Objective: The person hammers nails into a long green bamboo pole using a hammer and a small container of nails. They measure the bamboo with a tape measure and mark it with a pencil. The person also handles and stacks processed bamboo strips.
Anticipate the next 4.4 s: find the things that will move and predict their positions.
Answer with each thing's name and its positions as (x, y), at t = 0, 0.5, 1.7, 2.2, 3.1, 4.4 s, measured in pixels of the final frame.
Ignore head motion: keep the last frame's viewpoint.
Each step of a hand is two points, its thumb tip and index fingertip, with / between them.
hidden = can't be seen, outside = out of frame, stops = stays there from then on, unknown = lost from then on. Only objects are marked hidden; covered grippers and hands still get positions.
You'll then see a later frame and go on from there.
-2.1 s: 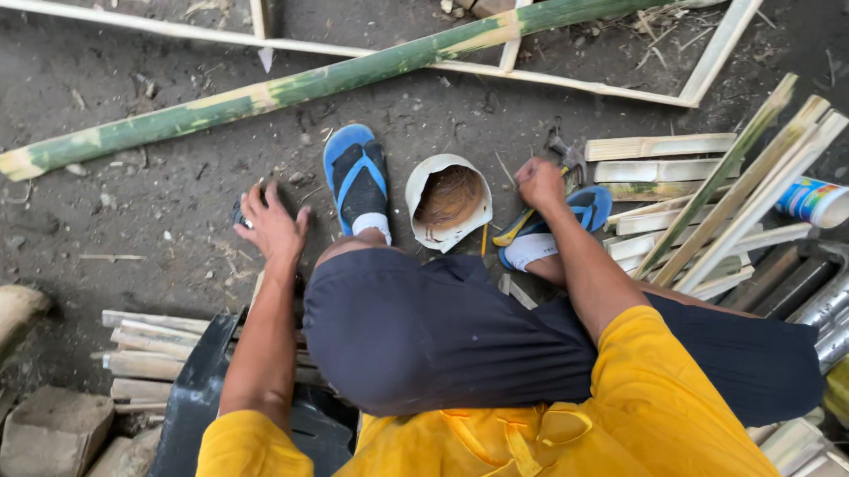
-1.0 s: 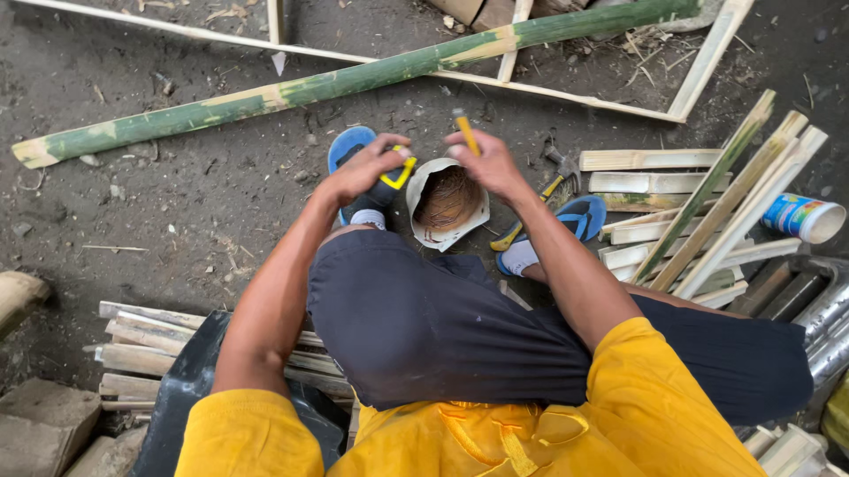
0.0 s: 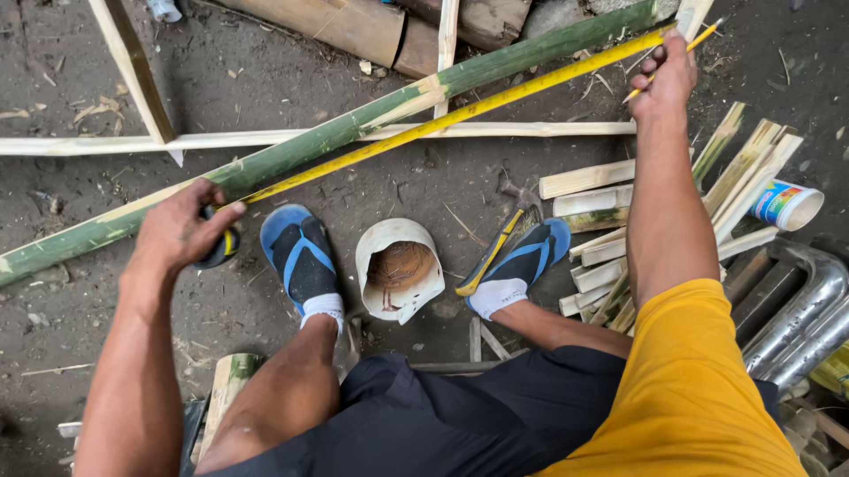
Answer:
yellow and black tape measure: (216, 241) (232, 218) (237, 219) (174, 250) (193, 252) (276, 313)
yellow pencil: (674, 61) (655, 52) (414, 134) (449, 134) (203, 229) (490, 229)
left hand: (238, 212)/(212, 205) (236, 185)/(219, 187) (233, 185)/(217, 192) (159, 217)/(141, 221) (185, 218)/(168, 223) (306, 292)/(304, 285)
right hand: (677, 30)/(673, 35) (672, 26)/(637, 22) (394, 132)/(396, 130) (429, 119)/(426, 113) (209, 217)/(210, 212) (469, 219)/(475, 234)

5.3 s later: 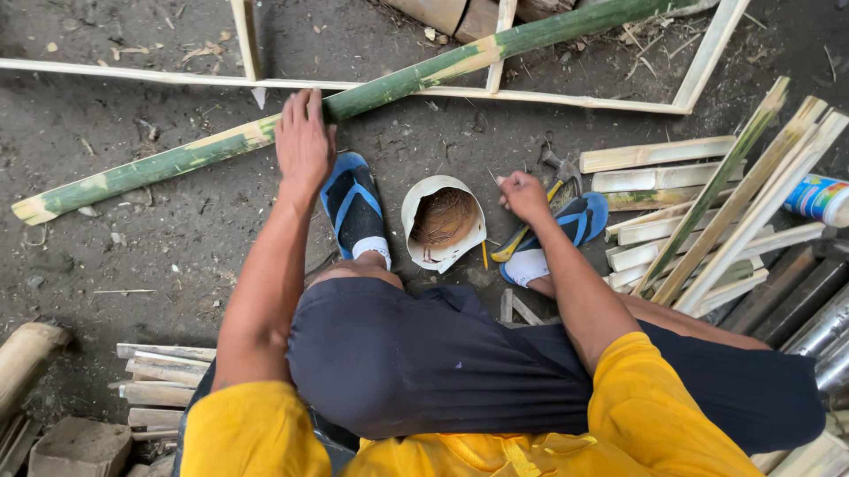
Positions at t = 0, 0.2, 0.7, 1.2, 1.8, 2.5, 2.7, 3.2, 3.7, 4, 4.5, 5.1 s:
long green bamboo strip: (338, 106) (346, 103) outside (227, 15) (159, 60) outside outside outside outside (495, 14) (455, 9) (415, 4)
pale bamboo frame: (371, 87) (371, 87) (371, 87) (398, 98) (416, 83) (450, 98) (460, 109) (476, 92) (476, 92) (494, 100) (503, 96) (515, 90)
left hand: (330, 129)/(314, 94) (339, 109)/(336, 78) outside outside outside outside outside outside outside outside (438, 67)/(436, 48) (443, 176)/(427, 175)
right hand: (498, 180)/(502, 191) (496, 173)/(498, 181) (516, 80)/(516, 78) (494, 36)/(494, 36) (475, 61)/(484, 58) (488, 82)/(496, 47) (502, 79)/(507, 54) (549, 99)/(552, 76) outside (808, 115)/(794, 123) unknown

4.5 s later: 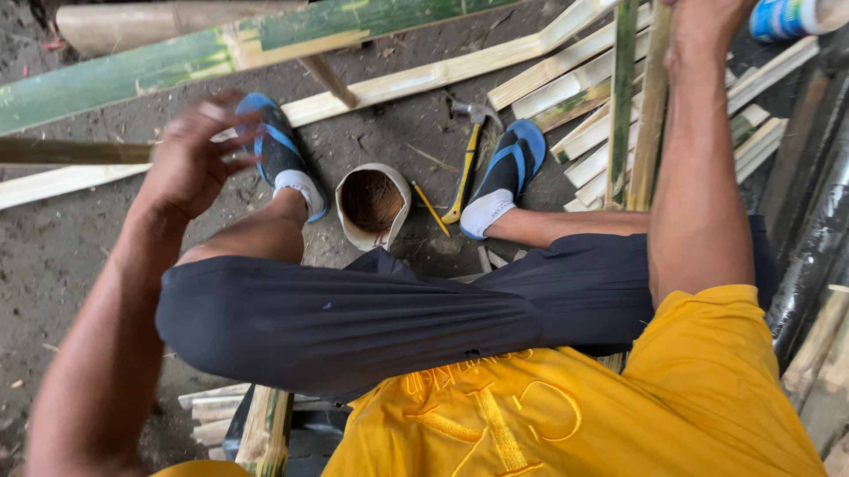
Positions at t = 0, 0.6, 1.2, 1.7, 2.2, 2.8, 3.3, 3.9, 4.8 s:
long green bamboo strip: (255, 56) (241, 66) (245, 64) (238, 47) (292, 35) (299, 46) (290, 46) (285, 47) (276, 53)
pale bamboo frame: (325, 108) (317, 102) (331, 104) (332, 97) (349, 103) stops
claw hammer with yellow and black handle: (470, 159) (470, 159) (470, 159) (470, 159) (470, 159) (494, 166) (742, 85) outside outside
left hand: (225, 121)/(233, 102) (382, 188)/(370, 194) (366, 195)/(358, 201) (441, 154)/(437, 154) outside outside outside outside (604, 7)/outside

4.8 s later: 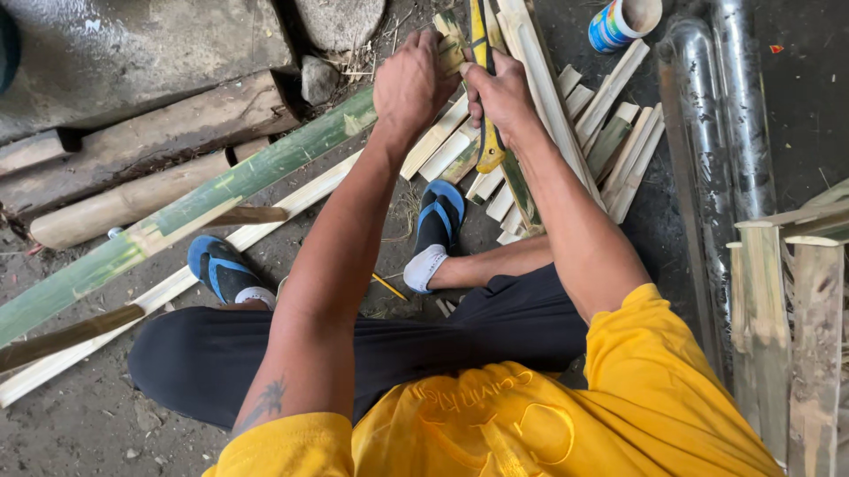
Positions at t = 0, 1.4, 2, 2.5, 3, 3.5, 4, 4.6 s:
long green bamboo strip: (186, 212) (189, 215) (192, 215) (196, 222) (189, 221) (202, 230) (174, 231) (174, 242)
claw hammer with yellow and black handle: (483, 66) (506, 77) (577, 43) (597, 63) (518, 116) (529, 119) (518, 34) (499, 49)
left hand: (454, 83)/(433, 41) (457, 75)/(429, 44) (455, 74)/(424, 45) (458, 79)/(425, 47) (412, 171)/(406, 153) (357, 296)/(358, 287) (347, 295)/(347, 292) (462, 13)/(456, 6)
right hand: (468, 69)/(464, 59) (524, 97)/(532, 54) (568, 90)/(576, 62) (565, 92)/(563, 86) (515, 53)/(517, 58) (548, 42)/(546, 50) (508, 29)/(518, 32) (484, 38)/(486, 37)

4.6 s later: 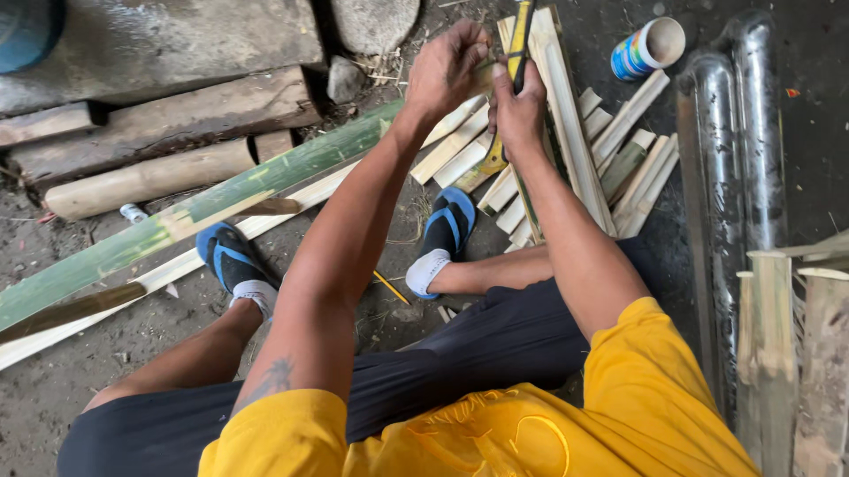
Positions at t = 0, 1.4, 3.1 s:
long green bamboo strip: (192, 215) (210, 199) (216, 206)
claw hammer with yellow and black handle: (513, 73) (558, 77) (635, 38)
left hand: (483, 42)/(479, 36) (473, 42)/(470, 47) (447, 50)/outside
right hand: (500, 67)/(502, 67) (554, 98)/(564, 64) (617, 78)/(613, 77)

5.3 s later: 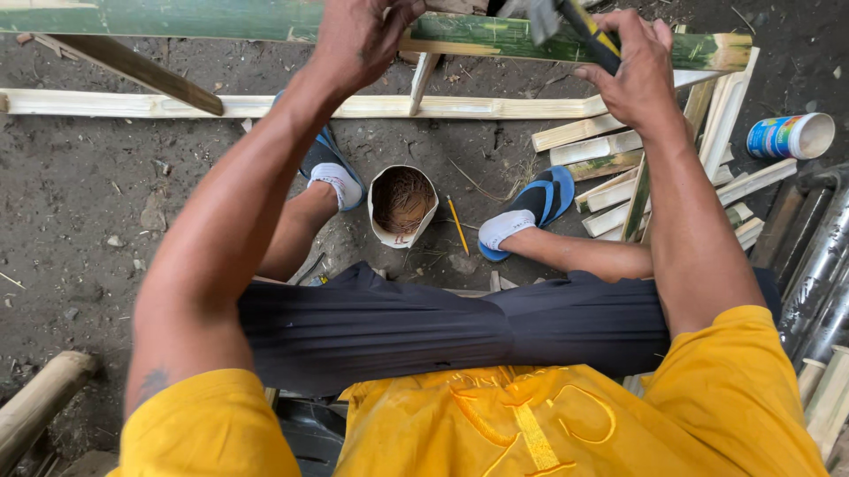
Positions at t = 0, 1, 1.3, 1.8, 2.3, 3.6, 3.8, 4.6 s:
long green bamboo strip: (299, 20) (314, 16) (313, 10) (312, 16) (316, 13) (311, 14) (311, 24) (310, 25)
claw hammer with yellow and black handle: (597, 46) (519, 59) (512, 49) (535, 86) (540, 77) (517, 72) (600, 30) (512, 92)
left hand: (415, 9)/(426, 11) (437, 9)/(436, 10) (443, 28)/(437, 10) (422, 56)/(427, 21) (442, 61)/(425, 2) (437, 64)/(435, 13) stops
right hand: (579, 73)/(604, 32) (528, 93)/(543, 19) (521, 83)/outside (536, 119)/(546, 50) (538, 113)/(560, 45) (529, 90)/(552, 13) (591, 79)/(620, 15) (531, 111)/(542, 93)

